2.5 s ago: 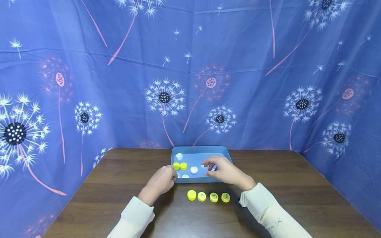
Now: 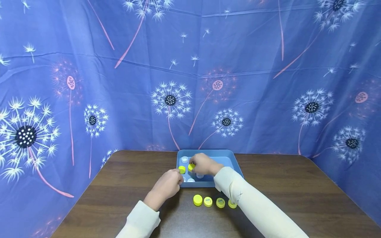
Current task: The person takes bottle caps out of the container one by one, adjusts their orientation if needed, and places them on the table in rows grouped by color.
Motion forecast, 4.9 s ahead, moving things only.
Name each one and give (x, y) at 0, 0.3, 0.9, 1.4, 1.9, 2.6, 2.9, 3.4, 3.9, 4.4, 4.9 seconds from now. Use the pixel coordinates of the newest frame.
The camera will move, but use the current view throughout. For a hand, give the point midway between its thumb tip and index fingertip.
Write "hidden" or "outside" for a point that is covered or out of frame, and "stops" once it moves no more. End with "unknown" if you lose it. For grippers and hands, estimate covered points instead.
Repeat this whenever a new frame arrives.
yellow bottle cap: (191, 167) (198, 163) (215, 172) (234, 186) (242, 196) (242, 201) stops
right hand: (194, 171) (200, 166) (218, 175) (237, 190) (245, 201) (247, 207) (247, 207) (247, 208) (247, 206) (244, 196) (227, 181)

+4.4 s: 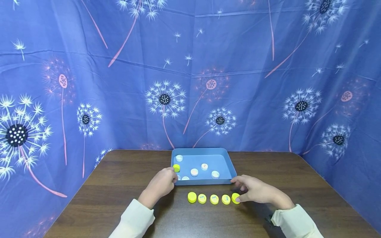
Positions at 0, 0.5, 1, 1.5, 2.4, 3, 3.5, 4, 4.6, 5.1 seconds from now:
yellow bottle cap: (176, 168) (176, 168) (176, 168) (176, 168) (176, 170) (176, 170) (182, 165) (205, 164) (238, 184) (246, 195)
right hand: (237, 193) (221, 178) (194, 167) (181, 166) (180, 172) (181, 173) (185, 166) (207, 168) (240, 188) (249, 199)

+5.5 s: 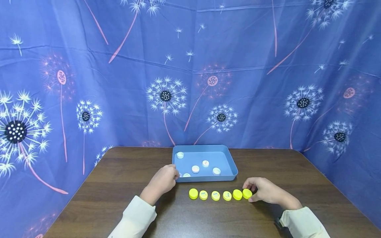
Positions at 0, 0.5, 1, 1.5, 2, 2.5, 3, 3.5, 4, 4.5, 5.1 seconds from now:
right hand: (251, 198) (251, 199) (251, 198) (251, 196) (248, 180) (229, 165) (214, 160) (217, 171) (219, 173) (219, 173) (214, 167)

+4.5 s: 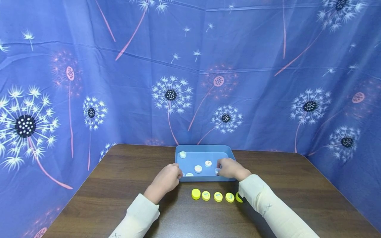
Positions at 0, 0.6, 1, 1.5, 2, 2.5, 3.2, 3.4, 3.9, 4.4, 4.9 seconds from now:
white bottle cap: (218, 171) (216, 165) (216, 162) (210, 171) (200, 181) (198, 183) stops
right hand: (222, 174) (218, 167) (217, 164) (211, 173) (202, 182) (201, 185) (202, 189) (202, 189) (202, 188) (202, 180) (203, 158)

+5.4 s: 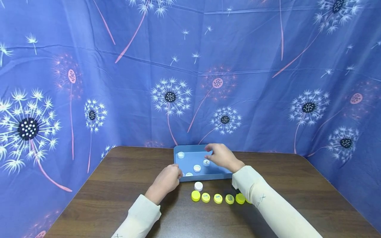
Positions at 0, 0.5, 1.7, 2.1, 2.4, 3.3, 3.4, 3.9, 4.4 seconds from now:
white bottle cap: (207, 162) (207, 162) (207, 164) (206, 157) (206, 159) (209, 181) (209, 183) (209, 187) (208, 188)
right hand: (208, 154) (209, 161) (209, 167) (208, 159) (209, 160) (211, 185) (211, 186) (212, 191) (211, 191)

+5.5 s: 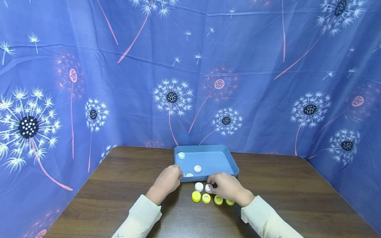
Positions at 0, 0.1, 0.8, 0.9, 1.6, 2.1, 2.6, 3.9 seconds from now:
white bottle cap: (198, 169) (198, 169) (198, 169) (198, 169) (198, 169) (198, 169) (197, 169) (216, 171)
right hand: (211, 189) (212, 184) (205, 162) (205, 159) (204, 165) (200, 171) (200, 173) (218, 173)

